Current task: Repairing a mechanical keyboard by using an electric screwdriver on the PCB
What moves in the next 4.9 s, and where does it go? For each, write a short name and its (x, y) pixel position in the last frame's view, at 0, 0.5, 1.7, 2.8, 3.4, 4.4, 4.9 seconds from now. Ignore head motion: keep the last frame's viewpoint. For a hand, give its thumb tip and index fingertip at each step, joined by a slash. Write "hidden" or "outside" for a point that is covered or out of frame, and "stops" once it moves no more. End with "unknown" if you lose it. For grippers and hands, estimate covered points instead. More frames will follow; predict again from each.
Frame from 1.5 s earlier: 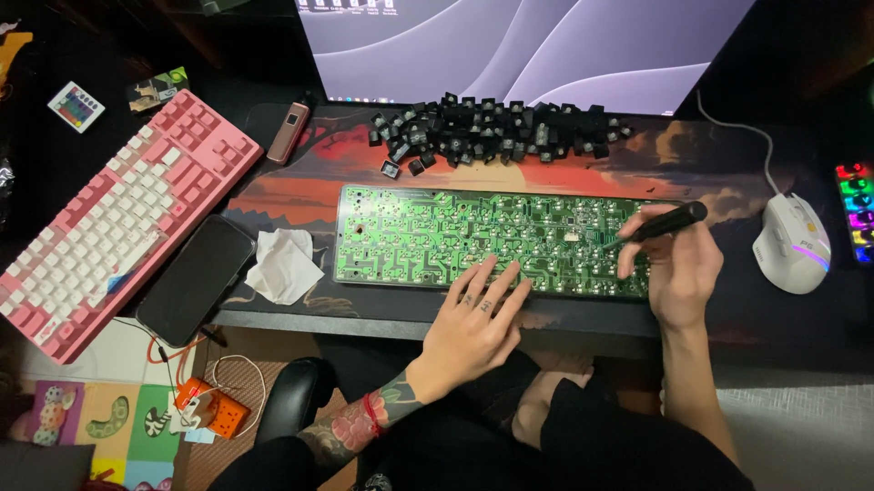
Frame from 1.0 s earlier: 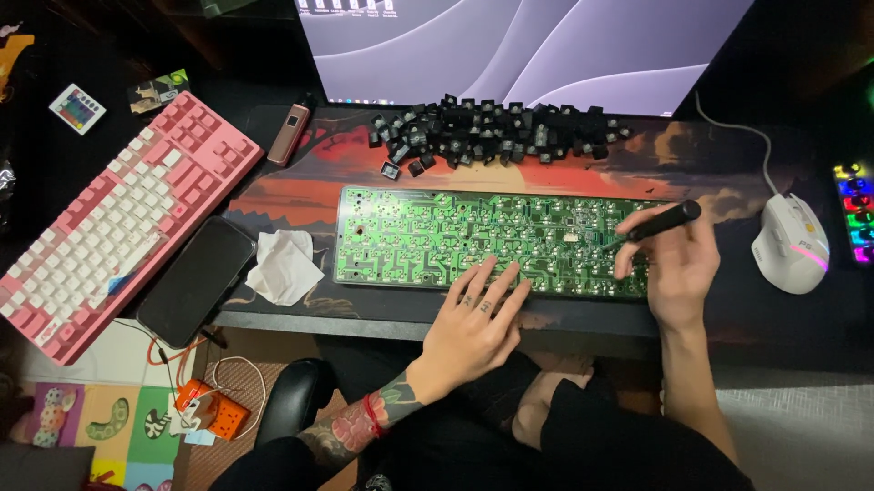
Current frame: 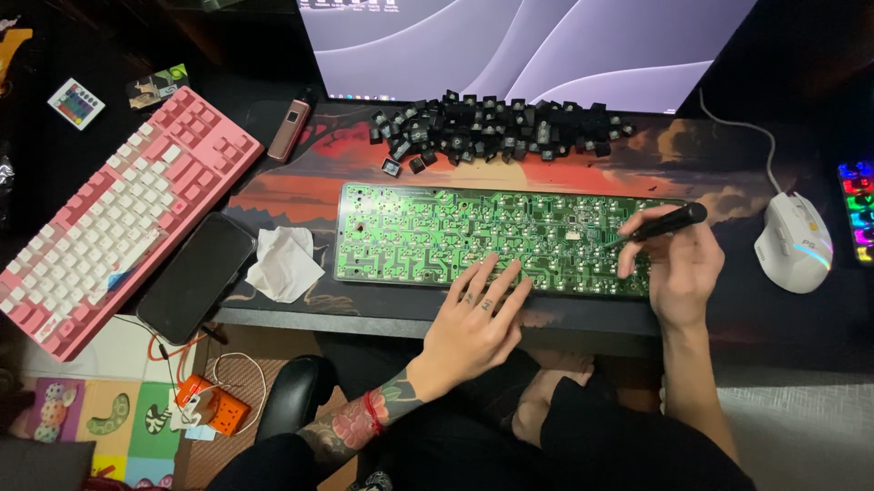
black screwdriver: (662, 225) (663, 224) (650, 227) (645, 223) (655, 218) (642, 213) (652, 218)
right hand: (686, 227)/(651, 211) (679, 230)/(664, 207) (638, 237)/(647, 209) (621, 241)/(632, 216) (630, 242)/(633, 207) (620, 238)/(630, 208) (615, 236)/(638, 214)

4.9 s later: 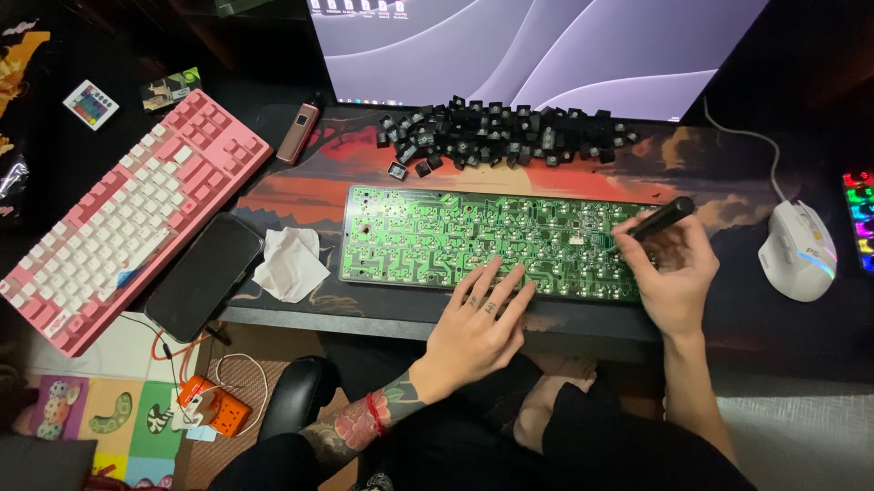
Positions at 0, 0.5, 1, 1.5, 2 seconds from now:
right hand: (618, 240)/(641, 218) (650, 232)/(645, 216) (654, 233)/(642, 214) (664, 230)/(642, 210) (650, 234)/(656, 220)

